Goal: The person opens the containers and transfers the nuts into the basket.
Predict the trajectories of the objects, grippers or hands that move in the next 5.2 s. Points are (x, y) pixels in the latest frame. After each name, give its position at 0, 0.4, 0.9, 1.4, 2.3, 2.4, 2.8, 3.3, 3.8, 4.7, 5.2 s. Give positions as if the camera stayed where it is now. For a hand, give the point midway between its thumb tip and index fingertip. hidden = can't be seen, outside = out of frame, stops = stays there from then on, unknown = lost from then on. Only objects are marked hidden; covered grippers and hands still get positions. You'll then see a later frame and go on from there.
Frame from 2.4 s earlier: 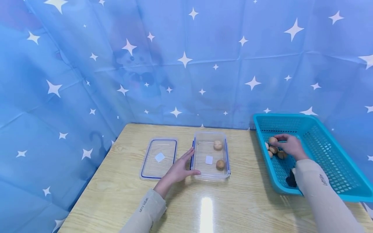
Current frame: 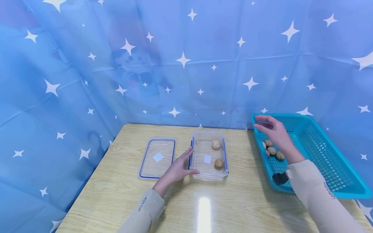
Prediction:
golden brown walnut: (218, 164) (218, 164) (208, 166) (198, 167) (197, 163) (196, 161) (198, 153) (218, 127) (262, 113) (279, 142) (276, 147)
right hand: (261, 121) (237, 132) (208, 151) (202, 165) (201, 161) (202, 159) (204, 152) (224, 127) (268, 112) (285, 142) (285, 145)

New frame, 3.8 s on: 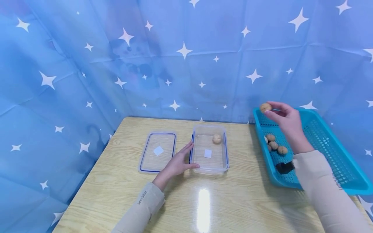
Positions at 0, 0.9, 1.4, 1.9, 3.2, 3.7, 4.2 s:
golden brown walnut: (266, 108) (282, 138) (279, 142) (282, 143) stops
right hand: (272, 107) (287, 137) (287, 140) (296, 127) (263, 113) (244, 121) (223, 132)

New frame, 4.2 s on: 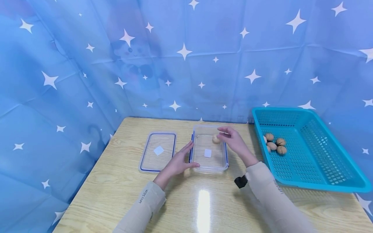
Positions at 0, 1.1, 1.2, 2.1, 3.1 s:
pale tan walnut: (216, 138) (200, 139) (199, 139) (199, 145) (243, 114)
right hand: (222, 131) (206, 141) (205, 141) (200, 144) (242, 113)

